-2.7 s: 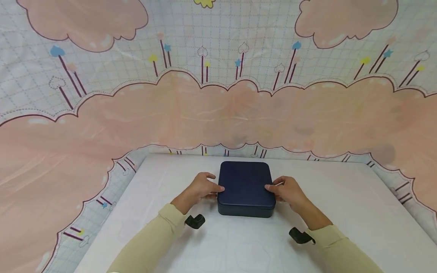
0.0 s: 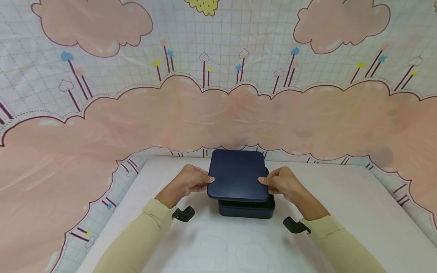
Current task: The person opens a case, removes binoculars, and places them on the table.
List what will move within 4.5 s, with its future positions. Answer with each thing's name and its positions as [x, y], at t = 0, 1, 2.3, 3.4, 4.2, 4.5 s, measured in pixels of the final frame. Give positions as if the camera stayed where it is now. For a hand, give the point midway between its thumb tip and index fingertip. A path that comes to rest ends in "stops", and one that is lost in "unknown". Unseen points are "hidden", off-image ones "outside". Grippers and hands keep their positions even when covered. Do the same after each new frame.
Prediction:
navy blue square lid: [238, 175] [221, 171] [195, 175] [181, 180] [174, 181] [173, 184]
left hand: [208, 178] [191, 175] [166, 178] [152, 184] [145, 186] [143, 187]
right hand: [257, 181] [242, 177] [218, 182] [203, 186] [196, 189] [193, 194]

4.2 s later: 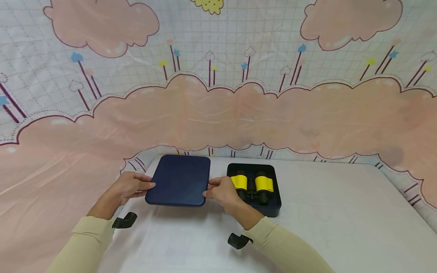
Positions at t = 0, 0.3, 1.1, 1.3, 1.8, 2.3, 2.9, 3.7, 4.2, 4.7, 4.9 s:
navy blue square lid: [180, 180] [179, 182] [175, 188] [175, 188] [174, 191] [173, 194] [172, 196] stops
left hand: [151, 184] [149, 185] [145, 191] [146, 192] [145, 195] [144, 199] [143, 202] [142, 205] [144, 198] [154, 193] [161, 190]
right hand: [201, 188] [199, 192] [194, 199] [194, 200] [192, 202] [191, 204] [191, 206] [191, 208] [192, 202] [198, 194] [202, 192]

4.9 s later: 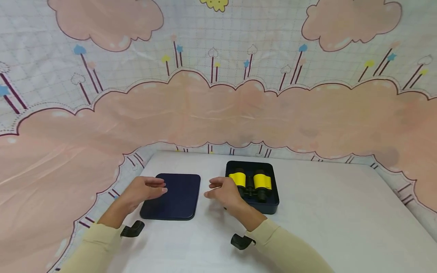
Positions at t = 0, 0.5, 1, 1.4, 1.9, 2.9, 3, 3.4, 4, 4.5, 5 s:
left hand: [161, 186] [180, 177] [200, 175] [213, 176] [219, 182] [223, 183] stops
right hand: [202, 188] [218, 181] [234, 180] [243, 180] [244, 183] stops

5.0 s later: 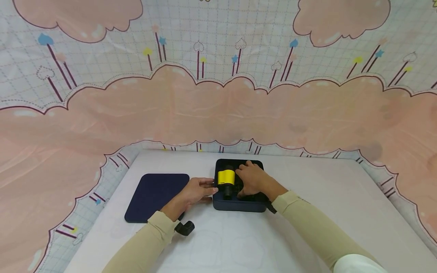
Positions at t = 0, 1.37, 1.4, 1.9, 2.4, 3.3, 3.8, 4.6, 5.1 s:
yellow and black binoculars: [238, 180] [238, 178] [238, 178] [240, 175] [241, 175] [247, 170] [250, 167] [259, 167] [263, 165]
right hand: [232, 184] [231, 181] [231, 181] [232, 179] [233, 177] [239, 173] [243, 171] [252, 170] [256, 169]

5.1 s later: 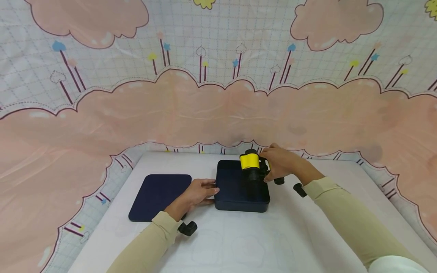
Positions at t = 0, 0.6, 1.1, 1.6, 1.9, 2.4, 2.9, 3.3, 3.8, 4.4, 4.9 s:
yellow and black binoculars: [264, 165] [270, 164] [276, 164] [281, 165] [285, 165] [292, 167] [298, 169] [302, 170] [305, 172] [307, 175] [307, 178]
right hand: [256, 168] [262, 168] [268, 168] [274, 168] [278, 168] [284, 170] [290, 172] [295, 173] [298, 175] [300, 177] [300, 181]

